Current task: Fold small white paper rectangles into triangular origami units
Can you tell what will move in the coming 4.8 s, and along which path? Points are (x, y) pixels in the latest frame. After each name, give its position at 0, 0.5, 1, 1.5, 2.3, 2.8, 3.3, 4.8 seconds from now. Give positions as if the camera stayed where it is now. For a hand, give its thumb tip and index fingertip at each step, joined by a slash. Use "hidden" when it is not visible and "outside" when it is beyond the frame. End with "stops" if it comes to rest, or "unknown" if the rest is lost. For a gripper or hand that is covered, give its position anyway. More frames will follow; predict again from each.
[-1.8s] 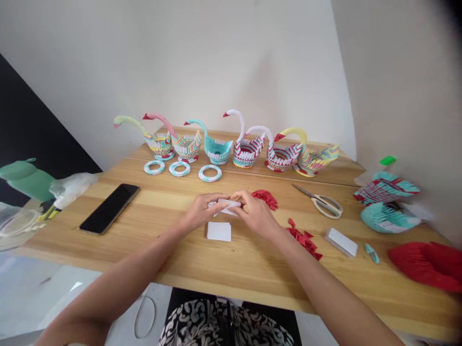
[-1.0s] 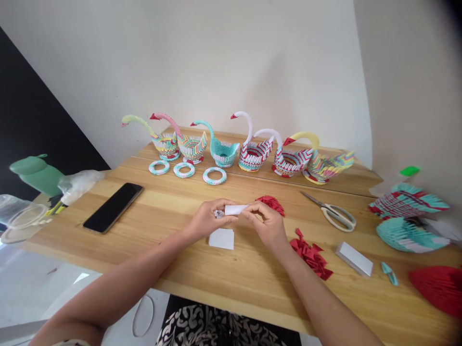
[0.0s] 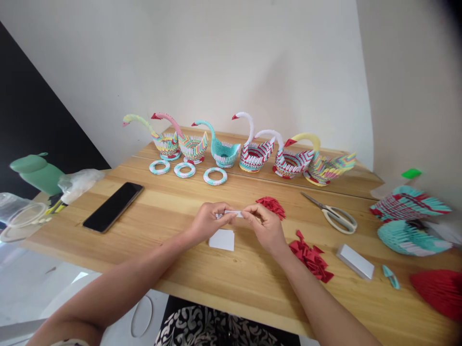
small white folding paper: (234, 212) (239, 212) (253, 198) (240, 194) (242, 205) (248, 210) (250, 211) (250, 206)
left hand: (237, 214)/(234, 220) (238, 214)/(234, 219) (238, 188)/(236, 195) (241, 193)/(235, 205) (243, 205)/(240, 212) (244, 211)/(243, 220) (246, 211)/(244, 221) (250, 208)/(245, 207)
right hand: (244, 212)/(243, 216) (244, 214)/(243, 211) (258, 203)/(260, 193) (256, 205)/(257, 195) (251, 213)/(244, 213) (253, 210)/(251, 212) (253, 209)/(250, 203) (257, 208)/(254, 198)

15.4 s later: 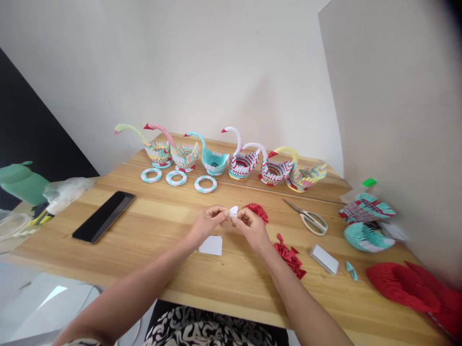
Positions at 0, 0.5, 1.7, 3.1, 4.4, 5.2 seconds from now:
small white folding paper: (234, 212) (234, 212) (231, 222) (231, 217) stops

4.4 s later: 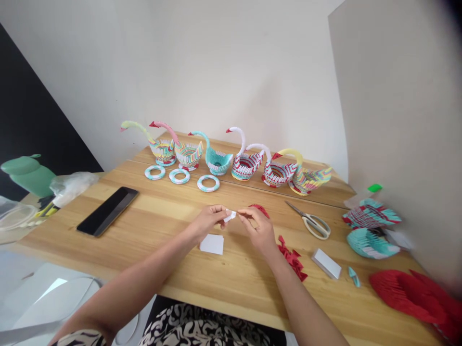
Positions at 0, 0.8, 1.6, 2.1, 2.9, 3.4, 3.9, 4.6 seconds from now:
small white folding paper: (230, 216) (233, 217) (237, 215) (236, 216) (236, 218) (238, 219) (238, 218) (241, 216)
left hand: (233, 212)/(228, 220) (234, 218)/(235, 221) (235, 217)/(233, 224) (236, 220)/(232, 224) (235, 218)/(232, 225) (236, 220)/(235, 226) (237, 222)/(234, 227) (237, 221)/(233, 223)
right hand: (241, 216)/(237, 214) (239, 217)/(238, 219) (239, 215)/(236, 211) (239, 216)/(236, 219) (239, 217)/(236, 221) (241, 215)/(240, 221) (242, 214)/(242, 222) (245, 211)/(246, 221)

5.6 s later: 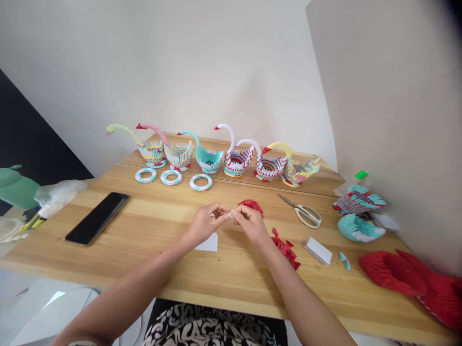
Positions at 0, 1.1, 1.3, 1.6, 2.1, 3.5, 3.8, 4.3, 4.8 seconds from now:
left hand: (228, 215)/(226, 216) (228, 215)/(224, 217) (228, 216)/(225, 218) (228, 214)/(225, 219) (227, 216)/(223, 218) (228, 211)/(224, 219) (227, 214)/(226, 217) (225, 212)/(223, 211) (227, 213)/(225, 207)
right hand: (232, 212)/(234, 221) (231, 212)/(232, 219) (231, 212)/(231, 217) (231, 212)/(231, 217) (234, 209)/(234, 217) (231, 213)/(230, 218) (232, 211)/(230, 211) (233, 210)/(230, 205) (233, 210)/(231, 206)

